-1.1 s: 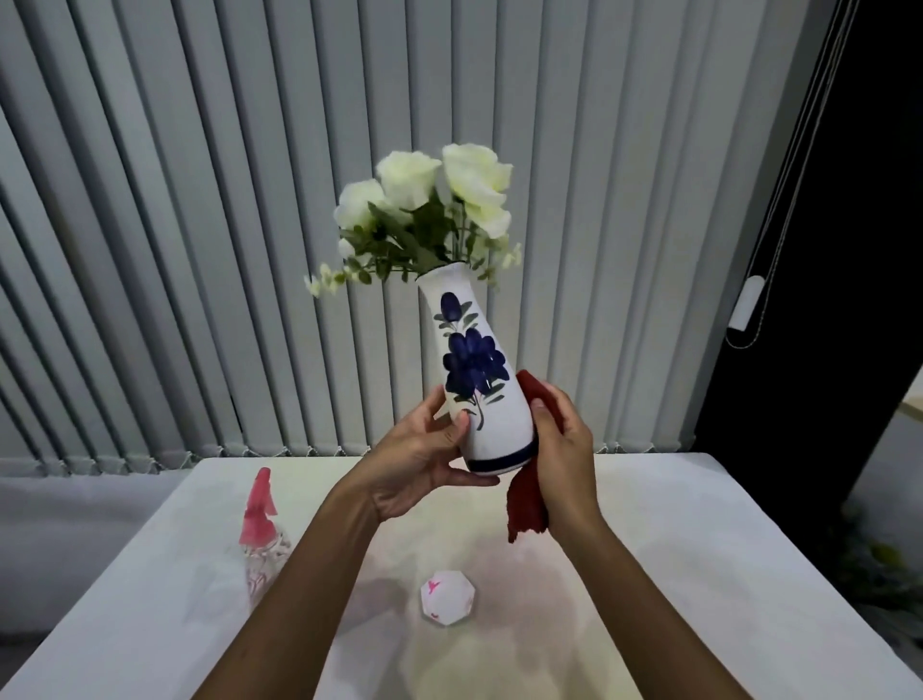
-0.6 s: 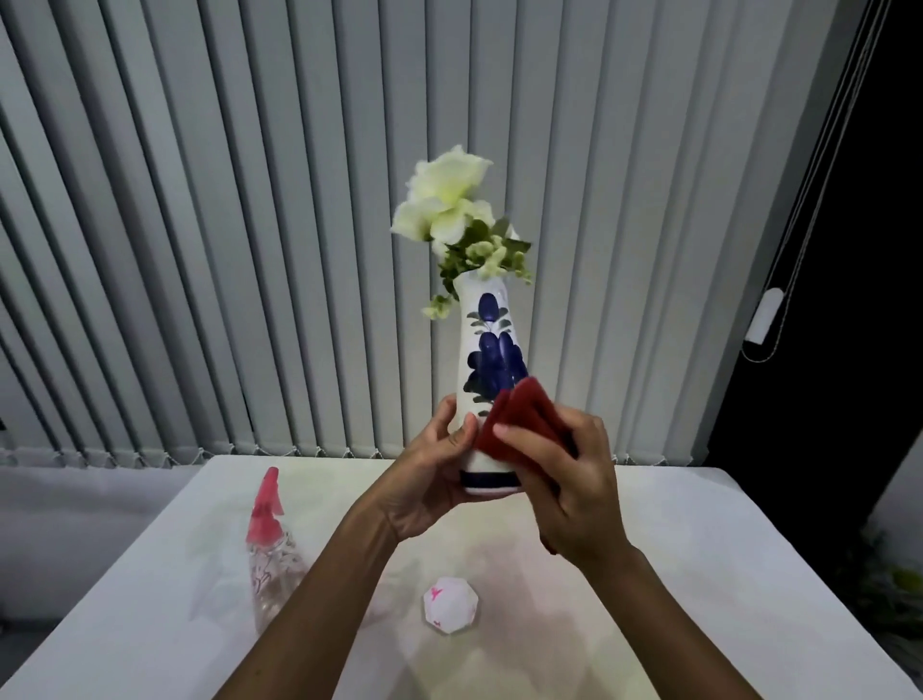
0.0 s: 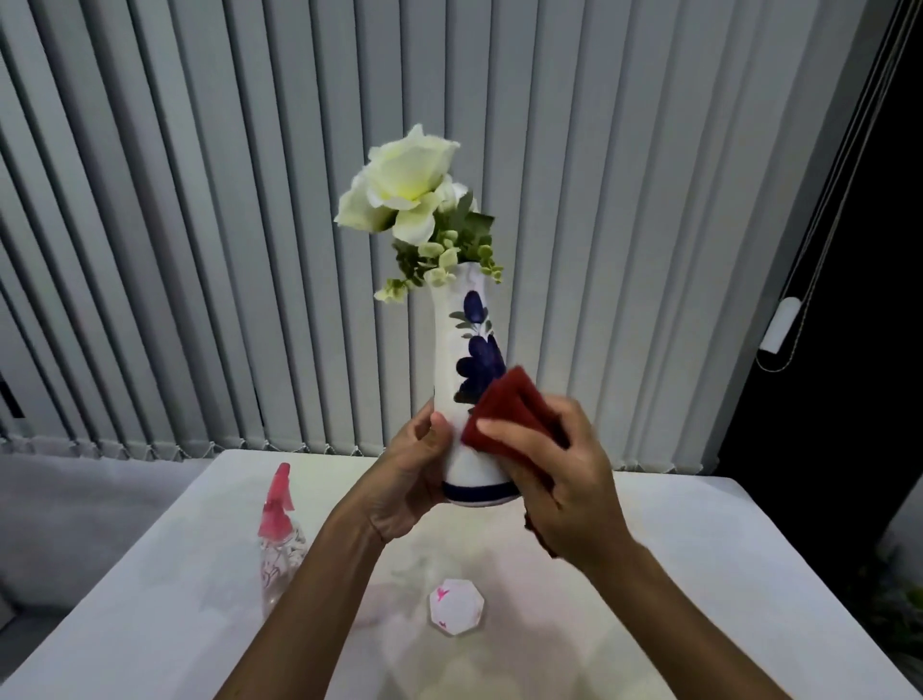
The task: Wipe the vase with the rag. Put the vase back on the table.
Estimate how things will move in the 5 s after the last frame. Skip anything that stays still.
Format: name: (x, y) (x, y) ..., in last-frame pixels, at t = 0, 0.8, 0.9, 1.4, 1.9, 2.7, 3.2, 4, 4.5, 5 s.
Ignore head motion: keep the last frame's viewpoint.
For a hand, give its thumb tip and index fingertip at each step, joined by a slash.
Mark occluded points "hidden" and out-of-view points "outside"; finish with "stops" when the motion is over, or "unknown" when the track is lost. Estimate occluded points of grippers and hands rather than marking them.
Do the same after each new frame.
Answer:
white and blue vase with white roses: (470, 378) (490, 378) (494, 374) (491, 408) (423, 363) (447, 454) (462, 532) (459, 582) (464, 576) (464, 576)
dark red rag: (509, 413) (500, 465) (508, 413) (510, 346) (493, 450) (500, 557) (564, 631) (553, 616) (538, 627) (536, 622)
left hand: (459, 421)/(484, 401) (472, 414)/(483, 400) (484, 419)/(502, 406) (478, 458)/(498, 421) (426, 399)/(441, 371) (453, 474)/(435, 444) (474, 551)/(451, 516) (476, 597)/(452, 547) (316, 645)/(283, 649) (325, 595)/(273, 580)
right hand: (501, 443)/(484, 415) (498, 484)/(471, 473) (500, 441)/(476, 421) (508, 368)/(491, 338) (487, 464)/(464, 447) (482, 477)/(468, 472) (557, 587)/(557, 579) (539, 602)/(553, 577) (525, 661)/(542, 613) (544, 654)/(536, 607)

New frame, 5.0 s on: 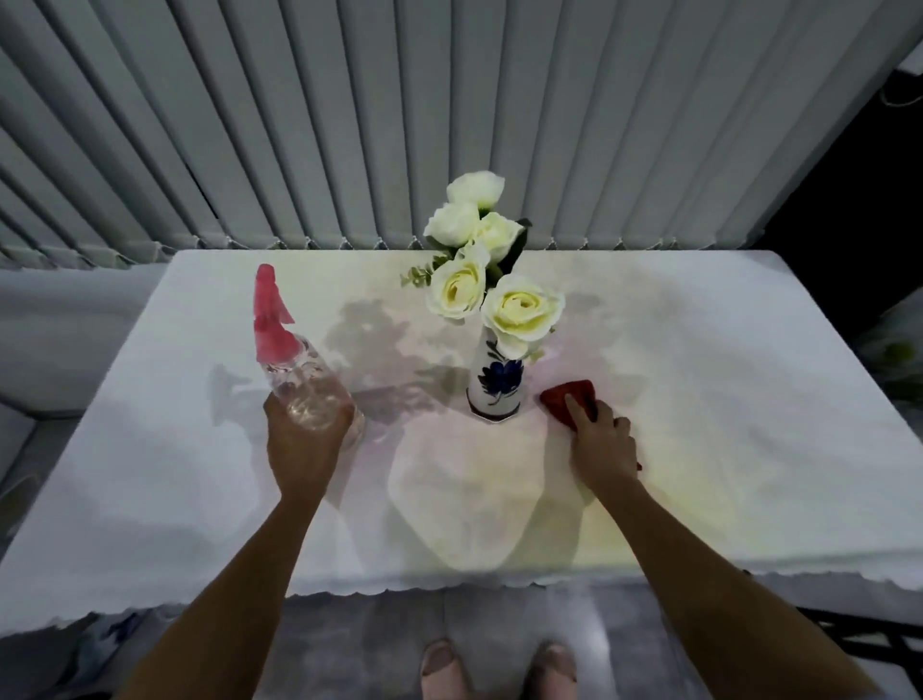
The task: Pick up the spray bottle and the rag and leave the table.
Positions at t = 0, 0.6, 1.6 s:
dark red rag: (574, 407) (751, 474) outside
clear spray bottle with pink trigger: (297, 369) (577, 487) outside
left hand: (354, 405)/(290, 394) (559, 495)/(499, 460) outside
right hand: (584, 433)/(574, 393) (769, 509)/(762, 446) outside

